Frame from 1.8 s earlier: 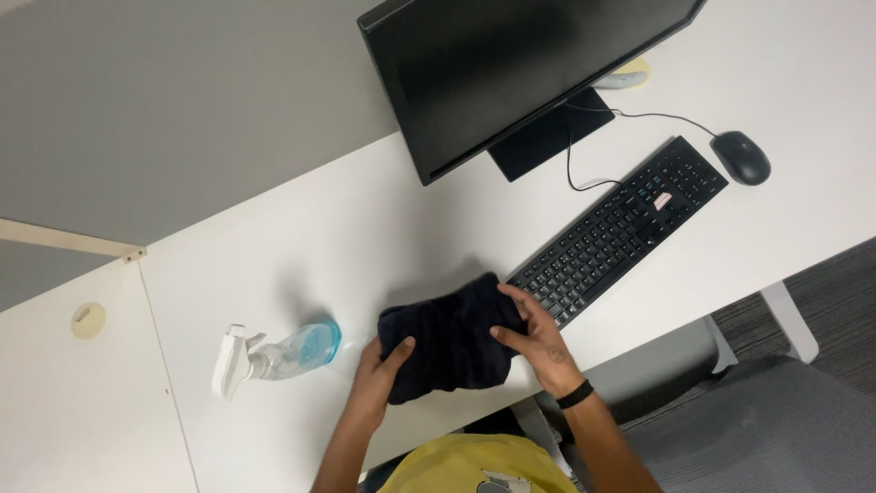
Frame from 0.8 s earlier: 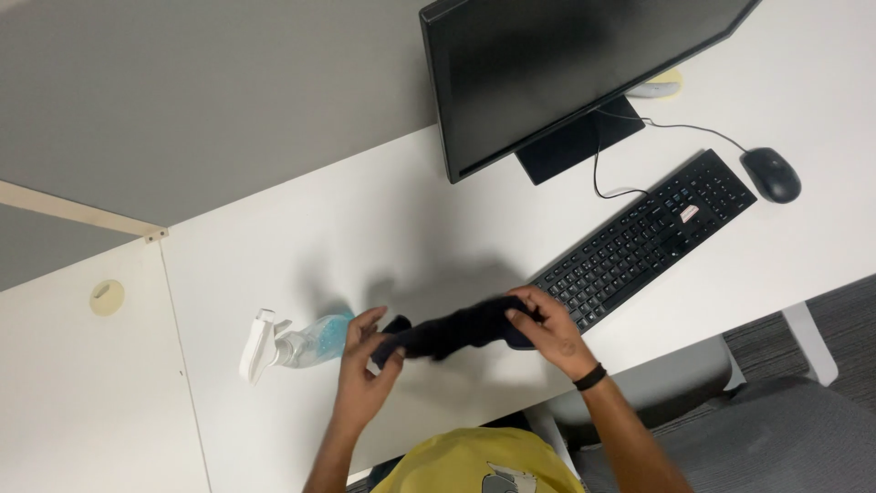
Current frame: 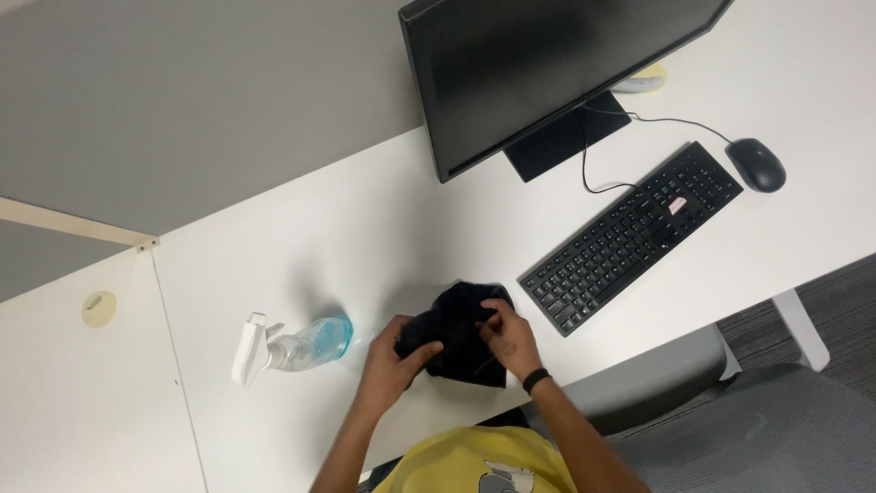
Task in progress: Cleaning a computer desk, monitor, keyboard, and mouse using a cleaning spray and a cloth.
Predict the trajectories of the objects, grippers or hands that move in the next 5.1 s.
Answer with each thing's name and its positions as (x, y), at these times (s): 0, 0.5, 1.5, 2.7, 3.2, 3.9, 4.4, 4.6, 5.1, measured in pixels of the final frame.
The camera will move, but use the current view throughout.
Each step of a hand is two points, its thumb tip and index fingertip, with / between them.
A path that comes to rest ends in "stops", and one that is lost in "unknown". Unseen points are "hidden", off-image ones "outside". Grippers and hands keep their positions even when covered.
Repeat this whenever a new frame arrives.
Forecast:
dark navy cloth: (457, 333) (453, 332) (456, 293) (656, 214) (735, 123) (737, 136) (785, 110) (763, 129) (707, 185)
left hand: (431, 336)/(421, 334) (401, 342)/(407, 327) (432, 304)/(430, 286) (600, 305)/(572, 238) (609, 296)/(581, 229) (616, 296)/(567, 231) stops
right hand: (479, 328)/(486, 303) (481, 300)/(485, 283) (446, 339)/(449, 302) (612, 237)/(635, 206) (725, 150)/(734, 122) (717, 168)/(726, 134) (761, 148)/(780, 114) (740, 159)/(749, 127) (699, 224)/(692, 192)

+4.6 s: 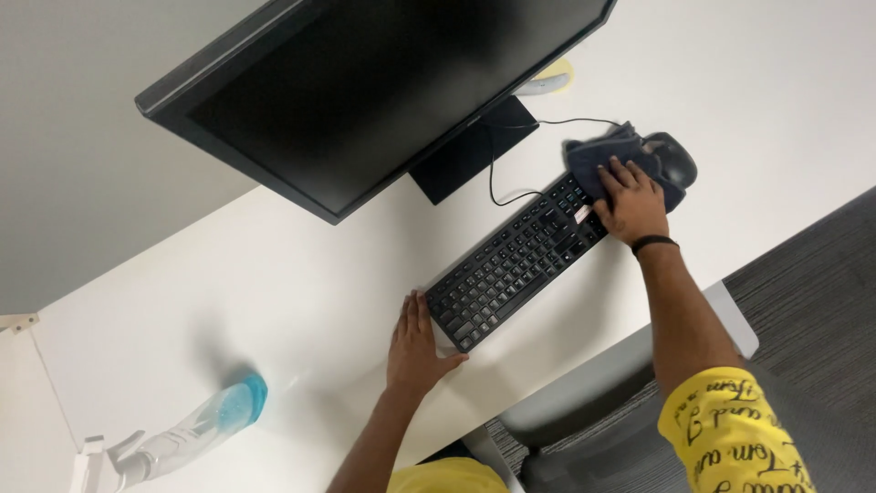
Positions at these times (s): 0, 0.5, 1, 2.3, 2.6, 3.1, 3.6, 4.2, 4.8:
dark navy cloth: (620, 167) (559, 232) (534, 248) (501, 264) (511, 244) (510, 278) (489, 334) (521, 341) (550, 229)
black keyboard: (538, 249) (538, 249) (538, 249) (538, 249) (538, 249) (538, 249) (538, 249) (504, 250) (514, 195)
left hand: (467, 360)/(415, 293) (467, 362)/(417, 295) (447, 356)/(423, 291) (439, 349)/(416, 292) (431, 341)/(418, 291) (424, 335)/(417, 289) (434, 342)/(413, 286) (449, 363)/(420, 288) (428, 340)/(413, 280)
right hand: (601, 198)/(608, 164) (554, 273)/(546, 239) (509, 278)/(515, 246) (491, 298)/(489, 263) (488, 278)/(487, 244) (504, 324)/(488, 290) (486, 380)/(476, 344) (494, 374)/(509, 345) (510, 253)/(523, 227)

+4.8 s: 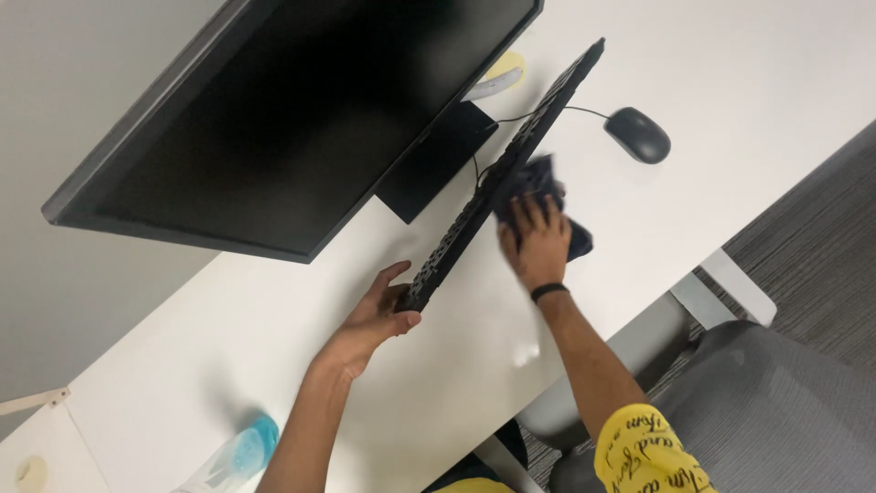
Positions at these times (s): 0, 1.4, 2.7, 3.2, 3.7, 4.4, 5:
dark navy cloth: (542, 205) (431, 270) (421, 446) (352, 273) (78, 173) (398, 9) (164, 255)
black keyboard: (504, 175) (428, 186) (469, 289) (372, 325) stops
left hand: (423, 324)/(407, 269) (363, 366)/(363, 297) (417, 396)/(389, 323) (256, 350)/(228, 331) outside outside outside
right hand: (505, 233)/(516, 207) (412, 303)/(414, 283) (439, 482)/(424, 449) (356, 301)/(366, 260) (68, 238)/(56, 184) outside (186, 278)/(142, 275)

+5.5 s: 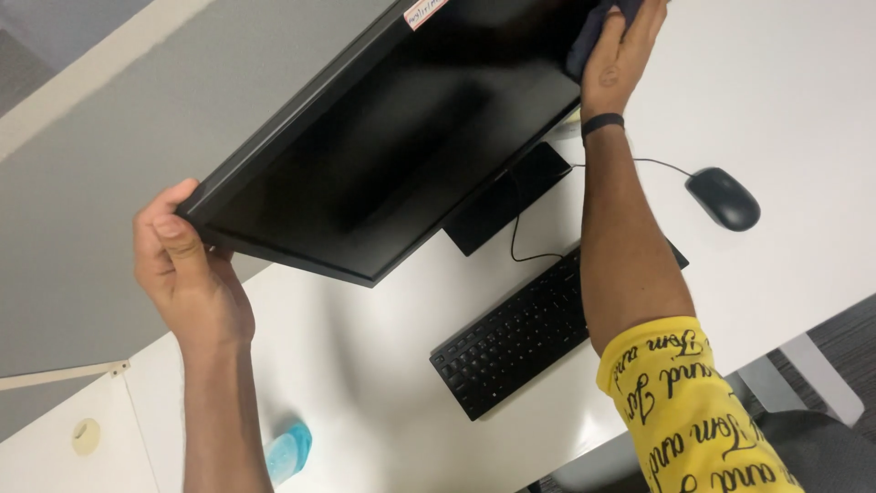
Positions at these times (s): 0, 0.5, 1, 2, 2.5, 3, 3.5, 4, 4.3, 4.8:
dark navy cloth: (600, 30) (361, 235) (604, 52) (267, 197) (390, 270) (512, 208) (531, 183) (546, 199) (463, 278) (656, 244)
left hand: (174, 226)/(211, 205) (197, 211)/(227, 193) (177, 227)/(213, 206) (189, 205)/(209, 182) (195, 214)/(228, 182) (388, 328)/(374, 309) (496, 421)/(456, 352) (504, 405)/(452, 338) (524, 400)/(467, 334) (542, 399)/(487, 330)
right hand: (613, 14)/outside (352, 266)/(358, 241) (574, 89)/(610, 55) (247, 254)/(264, 214) (392, 291)/(379, 278) (485, 233)/(491, 199) (520, 210)/(515, 179) (510, 221)/(517, 187) (470, 309)/(456, 285) (668, 264)/(661, 231)

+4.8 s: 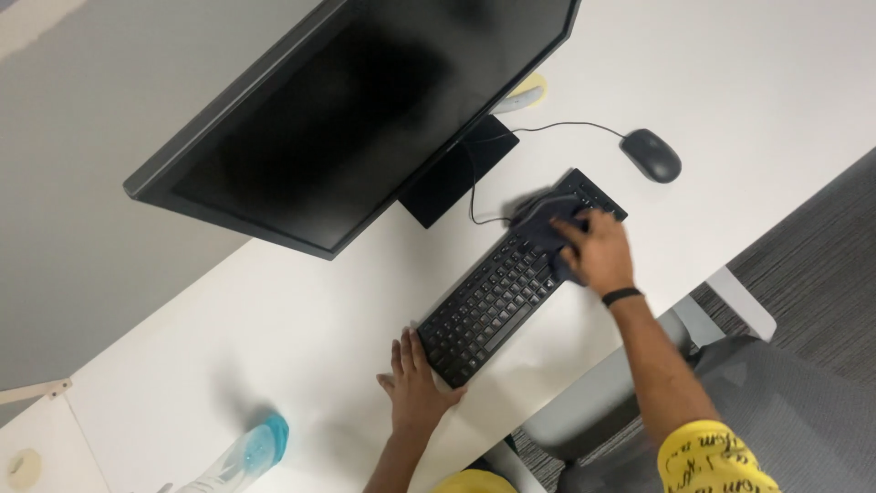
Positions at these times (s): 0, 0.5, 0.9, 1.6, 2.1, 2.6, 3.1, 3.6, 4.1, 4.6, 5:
dark navy cloth: (556, 233) (588, 201) (507, 303) (498, 357) (593, 273) (562, 230) (626, 293) (571, 345) (430, 394) (363, 426) (501, 350)
black keyboard: (520, 278) (520, 278) (520, 278) (520, 278) (525, 255) (526, 241) (539, 268) (527, 274) (503, 268) stops
clear spray bottle with white trigger: (233, 466) (233, 466) (233, 466) (233, 466) (233, 466) (233, 466) (233, 466) (233, 466) (233, 466) (237, 415) (297, 390)
left hand: (465, 393)/(407, 331) (468, 391)/(412, 329) (469, 390)/(413, 327) (469, 384)/(417, 317) (477, 364)/(415, 298) (480, 335)/(416, 298) (479, 380)/(428, 309) (467, 369)/(426, 315) (344, 464)/(345, 469) (222, 425)/(180, 392) (300, 377)/(309, 370)
right hand: (568, 251)/(558, 221) (568, 237)/(570, 207) (511, 340)/(496, 312) (500, 404)/(483, 373) (549, 297)/(558, 271) (546, 252)/(552, 240) (593, 308)/(608, 282) (559, 391)/(556, 362) (436, 433)/(414, 408) (367, 466)/(347, 447) (504, 387)/(486, 363)

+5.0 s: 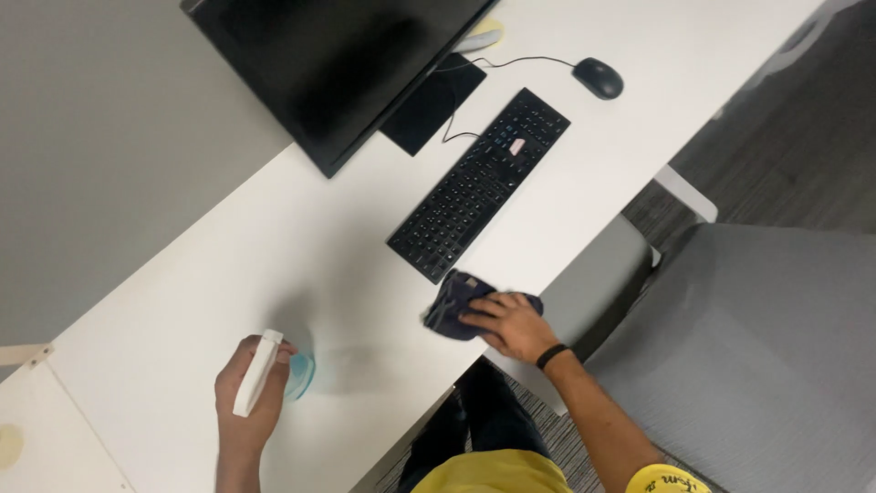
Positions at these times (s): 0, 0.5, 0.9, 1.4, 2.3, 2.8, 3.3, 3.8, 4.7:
dark navy cloth: (472, 307) (463, 283) (493, 231) (537, 211) (570, 223) (655, 145) (637, 186) (554, 197) (574, 221)
clear spray bottle with white trigger: (276, 373) (421, 339) (534, 287) (586, 308) (659, 287) (606, 241) (568, 267) (411, 376) (388, 407)
black wired mouse: (598, 78) (598, 78) (598, 78) (598, 78) (598, 78) (598, 78) (598, 78) (598, 78) (489, 213)
left hand: (278, 353)/(287, 346) (448, 302)/(444, 297) (576, 254)/(567, 263) (611, 277)/(601, 281) (695, 251)/(681, 253) (631, 198)/(631, 224) (581, 213)/(579, 231) (403, 356)/(394, 354) (495, 259)/(446, 268)
right hand: (480, 341)/(460, 322) (460, 318)/(448, 293) (501, 260)/(485, 239) (558, 249)/(530, 222) (596, 242)/(569, 225) (660, 163)/(648, 143) (643, 208)/(632, 188) (551, 221)/(533, 198) (589, 250)/(563, 235)

